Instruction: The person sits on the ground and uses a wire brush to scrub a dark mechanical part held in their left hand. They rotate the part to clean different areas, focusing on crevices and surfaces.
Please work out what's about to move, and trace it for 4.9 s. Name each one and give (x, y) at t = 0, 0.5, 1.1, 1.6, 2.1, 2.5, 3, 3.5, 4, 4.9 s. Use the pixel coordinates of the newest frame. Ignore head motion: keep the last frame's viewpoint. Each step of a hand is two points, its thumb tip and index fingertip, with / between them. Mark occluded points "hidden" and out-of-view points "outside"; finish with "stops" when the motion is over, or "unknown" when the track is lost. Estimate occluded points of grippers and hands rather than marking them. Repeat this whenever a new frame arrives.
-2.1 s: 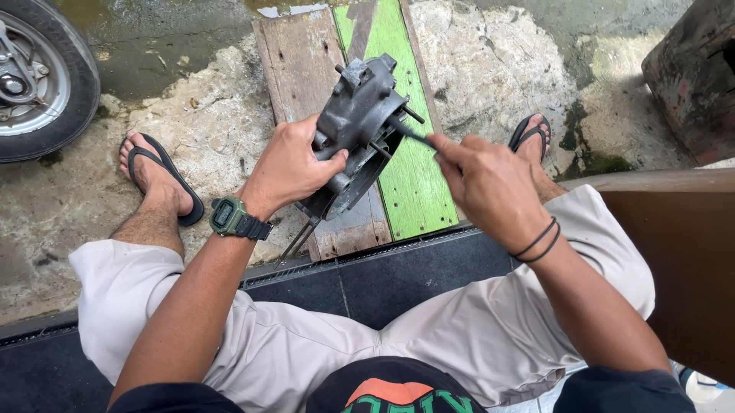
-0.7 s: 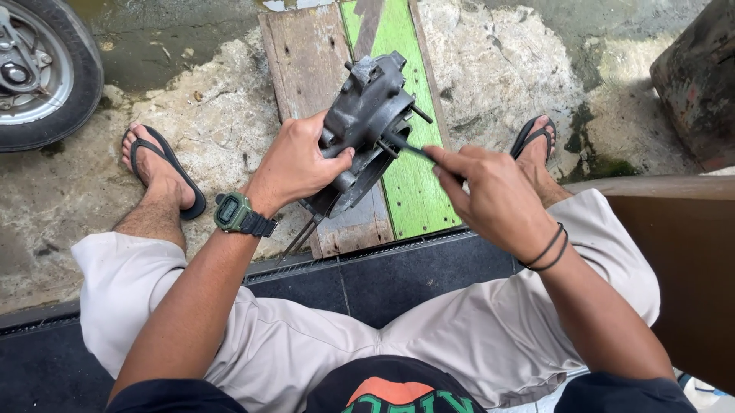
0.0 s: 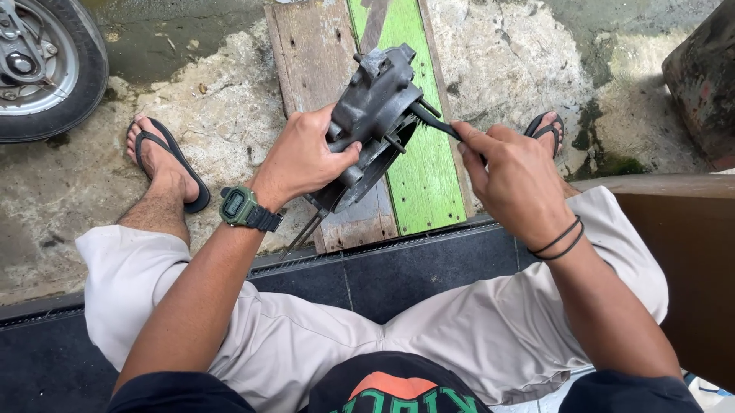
black-handled wire brush: (449, 130) (445, 130) (436, 149) (438, 139) (444, 132) (431, 148) stops
right hand: (464, 146)/(457, 129) (461, 151)/(453, 132) (448, 167)/(434, 152) (453, 159)/(441, 145) (459, 150)/(449, 133) (447, 167)/(436, 152) (449, 162)/(438, 144) (446, 163)/(435, 147) (444, 161)/(438, 146) (447, 163)/(441, 148)

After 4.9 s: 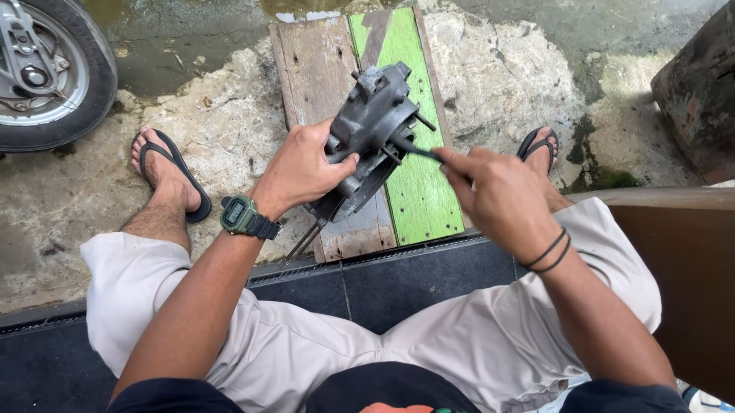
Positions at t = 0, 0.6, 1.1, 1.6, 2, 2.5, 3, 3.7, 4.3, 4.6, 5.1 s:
black-handled wire brush: (432, 156) (436, 151) (426, 159) (427, 161) (444, 142) (437, 148) (425, 160) (442, 142) (425, 157) (421, 163) (433, 150)
right hand: (444, 173)/(438, 159) (450, 167)/(442, 153) (437, 174)/(431, 161) (436, 176)/(431, 162) (457, 161)/(454, 147) (454, 165)/(441, 154) (437, 176)/(429, 164) (458, 158)/(447, 146) (439, 176)/(429, 167) (432, 179)/(428, 166) (446, 171)/(435, 159)

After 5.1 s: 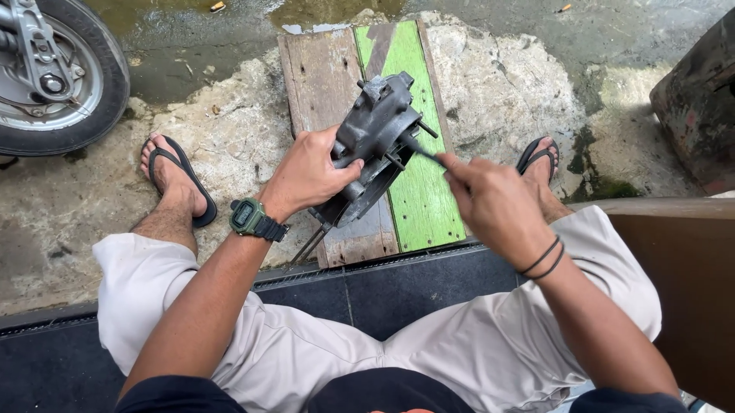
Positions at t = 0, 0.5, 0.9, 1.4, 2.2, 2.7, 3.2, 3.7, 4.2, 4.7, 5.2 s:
black-handled wire brush: (435, 158) (441, 152) (427, 163) (427, 170) (432, 163) (440, 157) (438, 151) (447, 145) (427, 171) (442, 160) (441, 169)
left hand: (367, 161)/(351, 165) (366, 163)/(349, 164) (365, 161)/(348, 165) (367, 164)/(349, 166) (364, 164)/(350, 166) (364, 163)/(353, 165) (365, 162)/(350, 165) (370, 164)/(353, 168) (363, 168)/(346, 171) (365, 174)/(350, 175) (368, 179)/(351, 181)
right hand: (448, 178)/(438, 167) (454, 164)/(447, 149) (439, 181)/(431, 167) (437, 183)/(430, 171) (440, 180)/(435, 170) (455, 176)/(446, 164) (451, 169)/(444, 159) (462, 158)/(455, 145) (438, 182)/(429, 170) (458, 174)/(453, 170) (453, 178)/(447, 177)

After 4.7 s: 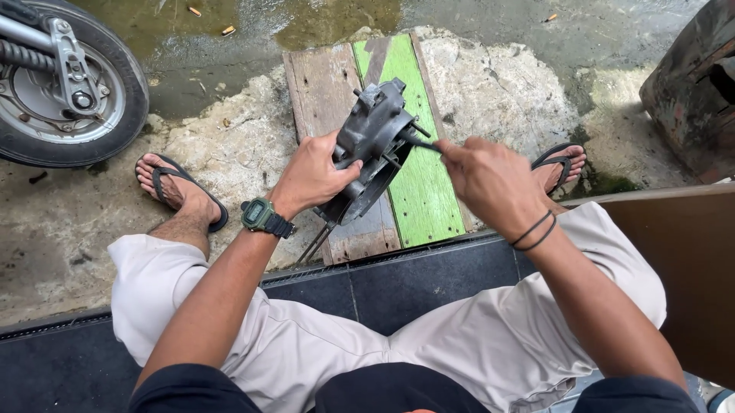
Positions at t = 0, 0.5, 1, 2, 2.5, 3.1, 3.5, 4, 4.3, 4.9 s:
black-handled wire brush: (433, 147) (432, 155) (433, 161) (435, 147) (437, 144) (432, 142) (410, 145) (413, 134) (414, 145) (420, 146)
right hand: (449, 158)/(444, 156) (443, 161)/(439, 163) (441, 171)/(437, 160) (451, 159)/(445, 157) (449, 156)/(447, 149) (447, 154)/(439, 148) (418, 154)/(412, 147) (421, 142)/(417, 137) (423, 153)/(420, 156) (429, 153)/(433, 164)

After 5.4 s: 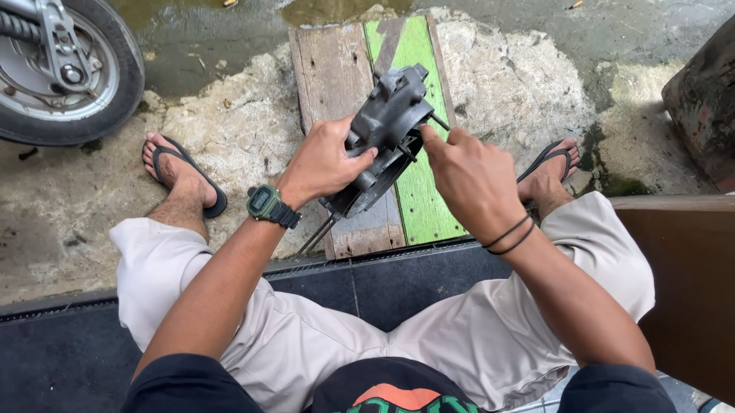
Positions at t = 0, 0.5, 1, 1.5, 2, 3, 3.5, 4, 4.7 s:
black-handled wire brush: (421, 134) (438, 150) (428, 137) (432, 148) (422, 138) (480, 108) (462, 107) (461, 105) (451, 119)
left hand: (378, 149)/(367, 156) (382, 153)/(368, 155) (378, 149)/(363, 152) (382, 152)/(368, 155) (382, 148)/(367, 152) (378, 152)/(379, 125) (386, 152)/(369, 151) (382, 157)/(370, 156) (379, 159)/(367, 158)
right hand: (432, 147)/(426, 143) (451, 159)/(452, 166) (438, 147)/(438, 155) (440, 154)/(445, 171) (430, 148)/(430, 161) (494, 118)/(486, 102) (452, 113)/(460, 111) (450, 109)/(461, 111) (437, 126)/(442, 125)

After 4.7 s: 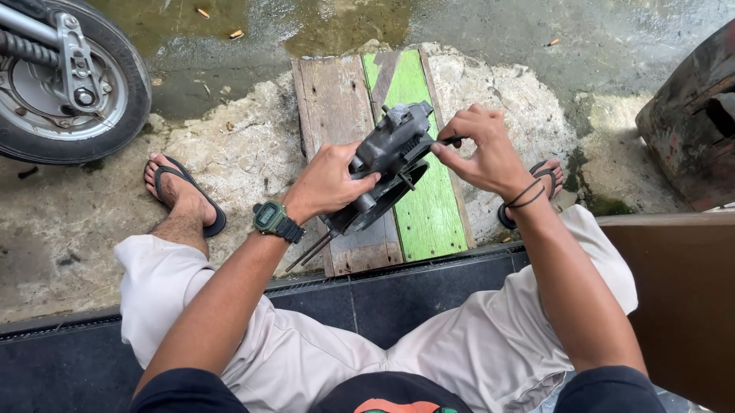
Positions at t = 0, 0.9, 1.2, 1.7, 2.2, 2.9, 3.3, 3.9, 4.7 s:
black-handled wire brush: (447, 141) (447, 141) (448, 136) (435, 152) (448, 140) (439, 144) (435, 147) (434, 146) (447, 132)
right hand: (434, 147)/(439, 147) (439, 144)/(457, 150) (447, 139)/(465, 131) (423, 157)/(442, 150) (437, 144)/(460, 136) (425, 152)/(446, 142) (420, 157)/(439, 147) (420, 158)/(437, 146) (430, 140)/(453, 132)

